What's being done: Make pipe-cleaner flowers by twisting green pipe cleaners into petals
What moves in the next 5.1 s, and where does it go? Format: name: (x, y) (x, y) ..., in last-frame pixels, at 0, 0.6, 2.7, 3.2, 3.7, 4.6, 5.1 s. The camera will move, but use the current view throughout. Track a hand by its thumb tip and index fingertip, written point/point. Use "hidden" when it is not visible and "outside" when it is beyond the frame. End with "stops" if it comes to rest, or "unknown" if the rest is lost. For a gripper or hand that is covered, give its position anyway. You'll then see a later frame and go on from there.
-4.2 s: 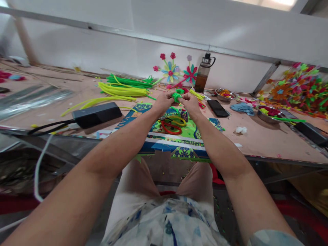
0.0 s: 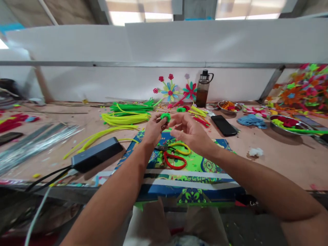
left hand: (170, 117)/(165, 115) (168, 116)/(163, 109) (256, 164)/(263, 164) unknown
right hand: (172, 132)/(170, 120) (180, 142)/(176, 139) (177, 141)/(175, 141) (179, 141)/(177, 142) (180, 140)/(178, 139) (180, 142)/(177, 142) (180, 142)/(177, 143)

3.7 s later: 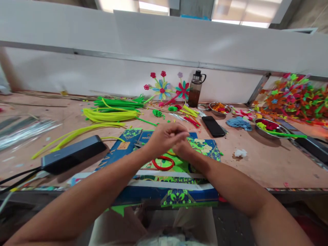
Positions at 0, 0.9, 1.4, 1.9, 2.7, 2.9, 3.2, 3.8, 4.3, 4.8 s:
red and yellow handled scissors: (160, 159) (160, 159) (160, 159) (160, 159) (160, 159) (160, 159) (160, 159) (160, 159) (160, 159) (156, 154)
left hand: (189, 136)/(187, 138) (167, 123)/(165, 129) (169, 125)/(167, 129) (169, 125)/(167, 130) (169, 126)/(167, 131) (170, 125)/(168, 131) (170, 126)/(168, 131) (170, 126)/(168, 131) (151, 110)/(151, 117) (149, 108)/(149, 114)
right hand: (168, 141)/(166, 140) (169, 142)/(165, 143) (168, 143)/(166, 143) (180, 129)/(181, 120) (170, 144)/(167, 140) (169, 144)/(168, 141) (167, 142)/(167, 143) (167, 142)/(168, 143) (157, 155)/(158, 146) (160, 160)/(159, 149)

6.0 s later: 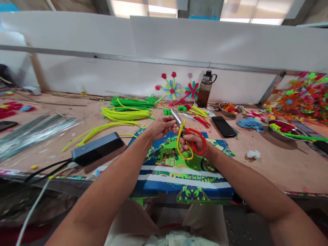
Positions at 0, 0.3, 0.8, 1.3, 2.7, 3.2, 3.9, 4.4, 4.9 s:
red and yellow handled scissors: (186, 135) (186, 134) (192, 130) (188, 141) (185, 150) stops
long green pipe cleaner: (153, 119) (153, 119) (153, 119) (171, 127) (178, 124) (183, 123) (174, 117) (180, 119) (178, 121)
left hand: (179, 123)/(176, 122) (176, 124)/(173, 124) (175, 136)/(173, 137) (164, 123)/(164, 124) (182, 124)/(183, 125) (177, 122)/(178, 122) (173, 118)/(174, 116) (176, 117)/(176, 118) (180, 122)/(178, 125)
right hand: (183, 138)/(180, 140) (187, 139)/(178, 135) (190, 129)/(185, 131) (183, 144)/(178, 136) (180, 132)/(180, 121) (191, 124)/(189, 128) (177, 118)/(180, 123) (182, 120)/(181, 120) (180, 124)/(175, 120)

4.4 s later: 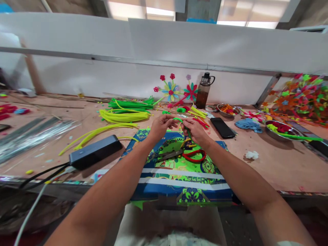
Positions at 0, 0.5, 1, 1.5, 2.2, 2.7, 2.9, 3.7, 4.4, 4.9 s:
long green pipe cleaner: (179, 121) (178, 123) (178, 127) (178, 126) (178, 127) (180, 130) (185, 133) (184, 165) (171, 169) (186, 155)
left hand: (176, 119)/(176, 120) (180, 124)/(178, 127) (180, 127)/(178, 128) (179, 127)/(178, 128) (178, 125)/(175, 127) (177, 124)/(174, 126) (177, 124)/(173, 126) (179, 131)/(177, 133) (180, 133)/(178, 134) (180, 131)/(182, 133)
right hand: (181, 122)/(180, 122) (180, 126)/(175, 122) (180, 128)/(173, 124) (179, 128)/(174, 126) (179, 128)/(176, 126) (179, 126)/(176, 127) (182, 126)/(179, 127) (180, 128)/(177, 128) (180, 130)/(181, 131) (183, 129)/(184, 132)

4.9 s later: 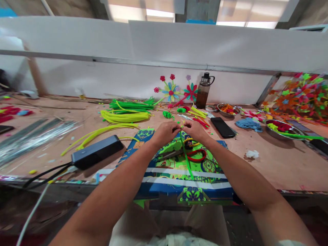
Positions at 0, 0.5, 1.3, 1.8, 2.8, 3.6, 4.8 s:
long green pipe cleaner: (186, 154) (186, 161) (178, 166) (183, 152) (195, 144) (152, 135) (174, 127)
left hand: (181, 131)/(182, 132) (181, 127)/(177, 132) (183, 130)/(180, 133) (180, 129)/(181, 131) (179, 123)/(176, 124) (180, 125)/(177, 127) (181, 126)/(177, 127)
right hand: (183, 128)/(185, 131) (182, 128)/(178, 124) (182, 128)/(184, 128) (183, 126)/(185, 129) (180, 124)/(179, 125) (179, 129)/(179, 130) (181, 125)/(181, 125)

